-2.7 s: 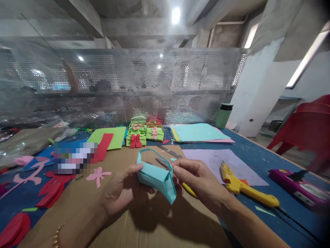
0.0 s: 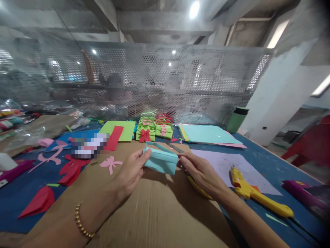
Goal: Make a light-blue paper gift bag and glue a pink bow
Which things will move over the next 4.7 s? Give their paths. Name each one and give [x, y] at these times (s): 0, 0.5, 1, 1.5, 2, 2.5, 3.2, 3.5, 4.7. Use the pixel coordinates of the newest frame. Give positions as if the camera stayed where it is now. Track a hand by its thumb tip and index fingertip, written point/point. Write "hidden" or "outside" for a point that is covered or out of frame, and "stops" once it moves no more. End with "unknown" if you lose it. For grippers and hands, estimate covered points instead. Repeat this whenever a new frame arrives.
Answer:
light-blue paper gift bag: [161, 161] [165, 163] [168, 161] [168, 160] [168, 160] [168, 158] [165, 164] [168, 169] [168, 178]
left hand: [156, 150]/[158, 154] [166, 163]/[163, 157] [167, 167]/[163, 164] [165, 166]/[163, 162] [169, 165]/[166, 158] [169, 165]/[167, 160] [163, 155]/[165, 158] [162, 159]/[166, 168] [165, 164]/[167, 173]
right hand: [179, 157]/[174, 161] [176, 160]/[171, 152] [181, 160]/[174, 151] [182, 158]/[176, 149] [185, 157]/[178, 152] [187, 157]/[179, 144] [182, 163]/[172, 156] [184, 156]/[175, 151] [178, 168]/[176, 166]

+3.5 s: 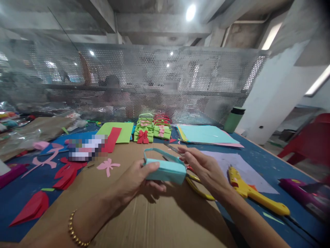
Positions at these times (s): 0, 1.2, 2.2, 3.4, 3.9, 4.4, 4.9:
light-blue paper gift bag: [166, 171] [167, 180] [168, 180] [168, 188] [169, 203] [165, 199] [167, 198]
left hand: [161, 160]/[165, 169] [163, 165]/[166, 175] [163, 163]/[166, 175] [166, 170]/[166, 187] [169, 181]/[172, 196] [167, 177]/[169, 187] [168, 176]/[167, 188]
right hand: [183, 157]/[174, 152] [176, 170]/[174, 168] [178, 166]/[182, 169] [178, 156]/[178, 172] [155, 172]/[165, 178] [153, 170]/[154, 168] [154, 170]/[153, 173]

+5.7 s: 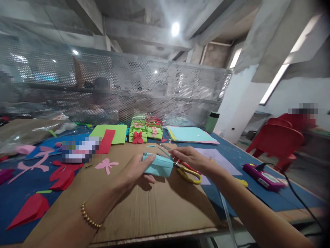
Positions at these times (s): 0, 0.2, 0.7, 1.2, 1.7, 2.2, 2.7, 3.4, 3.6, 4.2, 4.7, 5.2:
light-blue paper gift bag: [159, 165] [159, 165] [159, 166] [158, 166] [157, 164] [158, 161] [159, 158] [161, 154] stops
left hand: [159, 154]/[159, 164] [158, 154]/[160, 161] [159, 156]/[157, 167] [157, 155]/[156, 166] [157, 154]/[156, 164] [160, 158]/[159, 156] [155, 162]/[154, 156] [154, 161]/[156, 156] [154, 162]/[156, 158] [153, 158]/[157, 154] [155, 158]/[158, 154] [153, 160]/[156, 158]
right hand: [171, 151]/[168, 157] [171, 157]/[167, 162] [173, 155]/[175, 163] [170, 161]/[172, 162] [171, 156]/[170, 161] [168, 164]/[163, 150] [169, 161]/[167, 146] [167, 160]/[170, 162] [168, 160]/[170, 161] stops

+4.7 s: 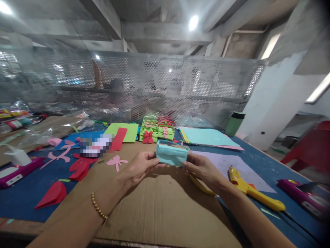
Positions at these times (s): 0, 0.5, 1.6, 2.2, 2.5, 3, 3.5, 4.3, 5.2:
left hand: [164, 161]/[167, 157] [162, 163]/[165, 161] [157, 153]/[155, 155] [161, 154]/[156, 157] [159, 154]/[156, 157] [159, 155]/[157, 157] [161, 157]/[159, 159] [165, 164]/[163, 165] [162, 157]/[160, 159]
right hand: [181, 163]/[183, 167] [180, 164]/[182, 168] [184, 158]/[186, 162] [186, 159]/[188, 163] [187, 159]/[189, 163] [188, 158]/[192, 163] [182, 158]/[192, 160] [181, 163]/[184, 158] [187, 154]/[191, 157]

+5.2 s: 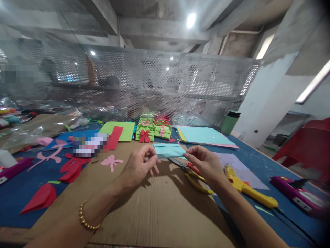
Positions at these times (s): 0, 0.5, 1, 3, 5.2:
light-blue paper gift bag: [169, 151] [169, 151] [169, 153] hidden [158, 144]
right hand: [183, 153]/[187, 156] [182, 155]/[187, 159] [183, 156]/[189, 160] [195, 155]/[189, 156] unknown

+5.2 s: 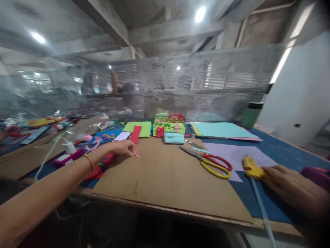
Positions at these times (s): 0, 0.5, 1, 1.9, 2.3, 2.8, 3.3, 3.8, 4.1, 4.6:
pink paper bow: [135, 152] [138, 155] [152, 157] [180, 172] stops
yellow hot glue gun: hidden hidden [265, 144] [222, 160] [208, 165] [207, 167] stops
left hand: [134, 157]/[132, 155] [137, 156]/[137, 155] [152, 158]/[147, 160] [174, 166]/[176, 170] [171, 166]/[176, 170] [171, 166]/[175, 169] [171, 166]/[176, 169] [171, 166]/[175, 170] [171, 165]/[175, 169] [171, 164]/[175, 165]

